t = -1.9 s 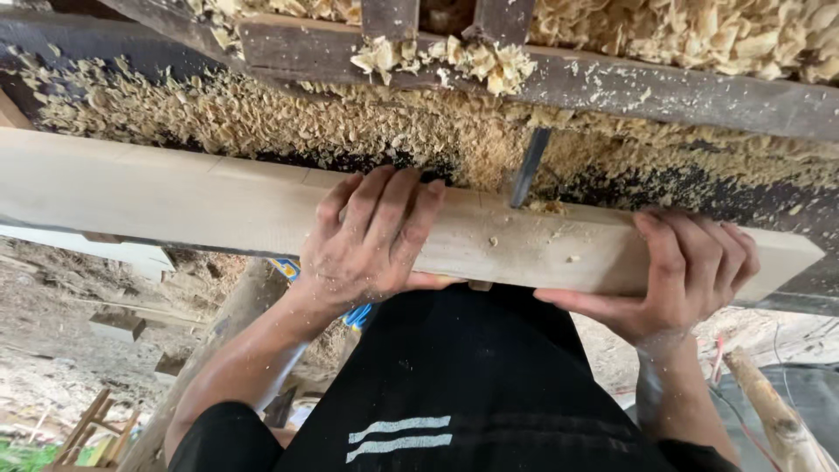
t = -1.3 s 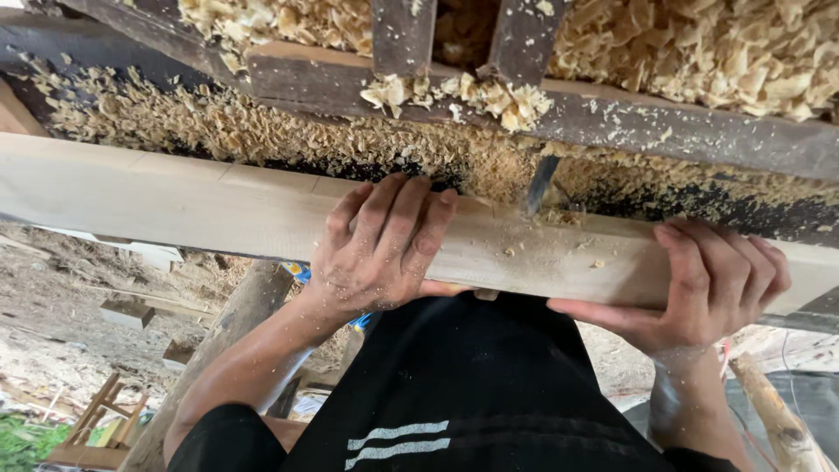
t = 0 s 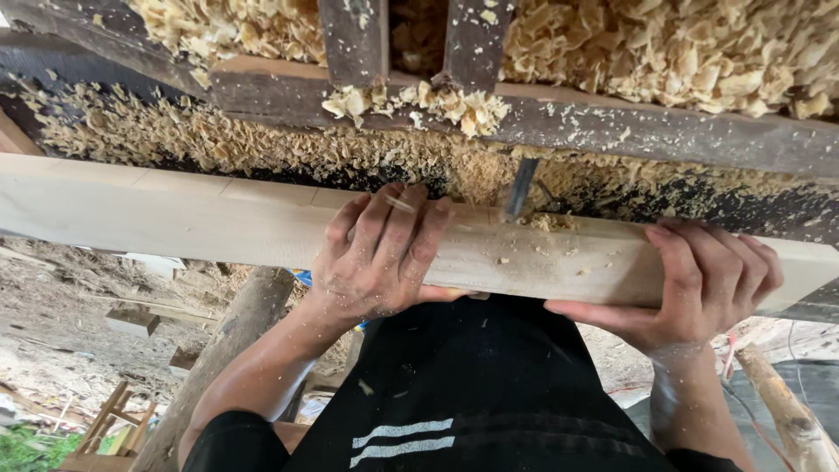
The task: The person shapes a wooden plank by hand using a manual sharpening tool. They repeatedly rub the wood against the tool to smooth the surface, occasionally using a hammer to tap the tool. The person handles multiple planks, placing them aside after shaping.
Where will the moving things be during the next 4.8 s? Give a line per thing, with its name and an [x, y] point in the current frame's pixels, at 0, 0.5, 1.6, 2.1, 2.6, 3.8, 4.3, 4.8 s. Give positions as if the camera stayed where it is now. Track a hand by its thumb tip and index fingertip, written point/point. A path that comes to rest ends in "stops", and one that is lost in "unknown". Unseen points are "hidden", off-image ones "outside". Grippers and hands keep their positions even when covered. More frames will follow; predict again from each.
left hand: [469, 291]/[438, 199] [475, 285]/[441, 185] [441, 298]/[392, 206] [441, 290]/[391, 197] [441, 283]/[386, 185] [439, 278]/[386, 183] [438, 270]/[385, 180] [430, 281]/[380, 187]
right hand: [551, 303]/[651, 243] [563, 294]/[664, 225] [542, 305]/[618, 240] [543, 302]/[616, 235] [557, 286]/[633, 218] [540, 288]/[620, 216] [547, 277]/[629, 207] [538, 283]/[616, 214]

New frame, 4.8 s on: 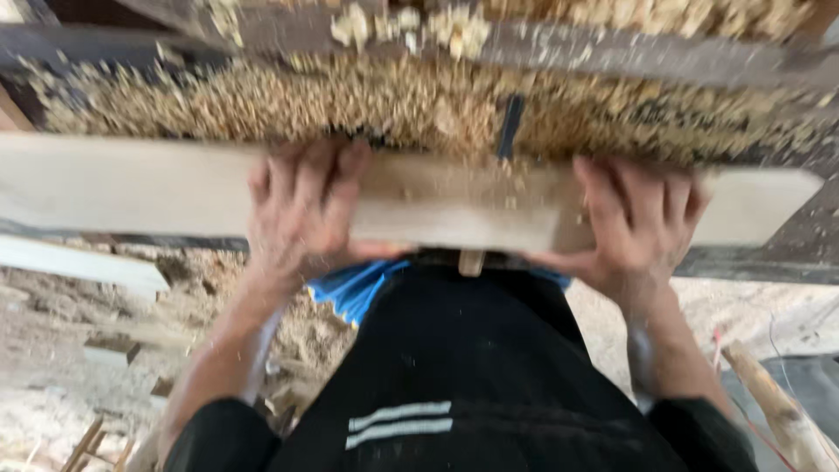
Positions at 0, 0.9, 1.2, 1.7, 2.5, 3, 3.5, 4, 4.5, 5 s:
long pale wooden plank: [387, 198] [393, 178] [398, 172] [390, 180] [391, 181] [393, 193] [383, 197] [387, 191] [396, 185] [364, 192]
left hand: [411, 243]/[357, 143] [410, 241]/[352, 145] [410, 238]/[350, 139] [405, 234]/[344, 138] [400, 235]/[338, 136] [407, 238]/[342, 135] [398, 252]/[337, 155] [400, 244]/[340, 144] [416, 227]/[373, 104] [411, 231]/[358, 129]
right hand: [518, 245]/[584, 164] [515, 242]/[587, 147] [520, 240]/[584, 149] [515, 232]/[590, 132] [513, 232]/[589, 136] [511, 240]/[583, 146] [498, 256]/[569, 166] [507, 247]/[580, 165] [538, 246]/[620, 154] [518, 234]/[589, 131]

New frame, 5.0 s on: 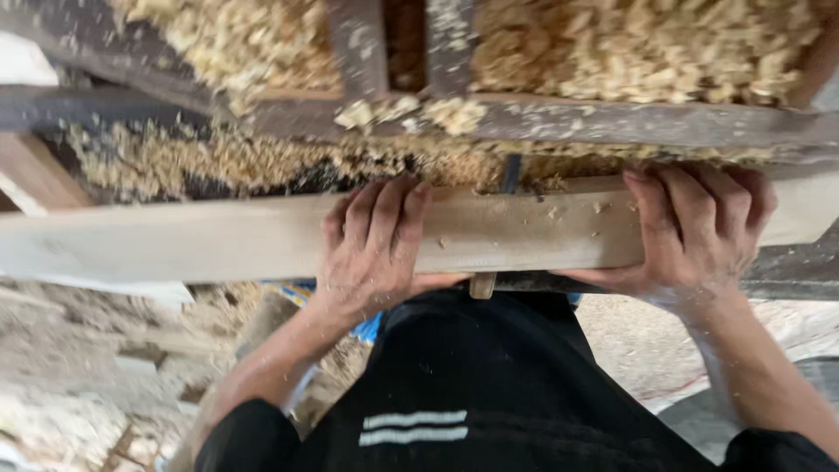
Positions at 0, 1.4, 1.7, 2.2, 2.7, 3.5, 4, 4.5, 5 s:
long pale wooden plank: [413, 233] [433, 253] [461, 245] [466, 238] [467, 241] [480, 253] [477, 263] [476, 252] [478, 245]
left hand: [458, 269]/[411, 180] [478, 296]/[449, 199] [465, 278]/[414, 178] [473, 282]/[430, 197] [474, 277]/[425, 193] [481, 283]/[423, 198] [479, 296]/[433, 215] [480, 287]/[430, 206] [480, 283]/[426, 202]
right hand: [559, 266]/[629, 171] [568, 303]/[649, 232] [561, 319]/[646, 241] [559, 294]/[636, 215] [558, 292]/[634, 212] [573, 295]/[649, 205] [561, 308]/[632, 234] [568, 299]/[640, 223] [576, 296]/[647, 213]

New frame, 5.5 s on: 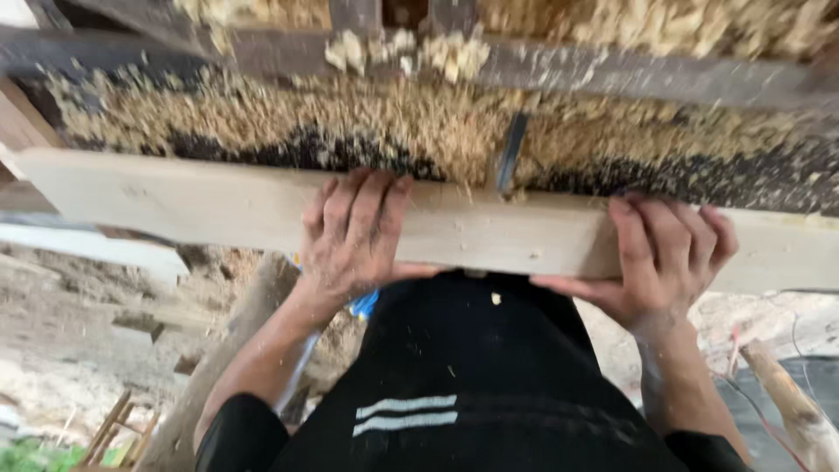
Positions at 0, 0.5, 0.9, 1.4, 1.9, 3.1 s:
long pale wooden plank: [439, 226] [443, 222] [447, 219] [453, 238] [449, 221] [446, 255]
left hand: [454, 272]/[405, 183] [451, 266]/[401, 179] [453, 262]/[402, 170] [467, 251]/[415, 154] [460, 260]/[409, 171] [432, 301]/[378, 211]
right hand: [531, 290]/[611, 220] [545, 285]/[624, 209] [551, 280]/[631, 201] [547, 272]/[633, 189] [555, 279]/[633, 206] [558, 301]/[630, 234]

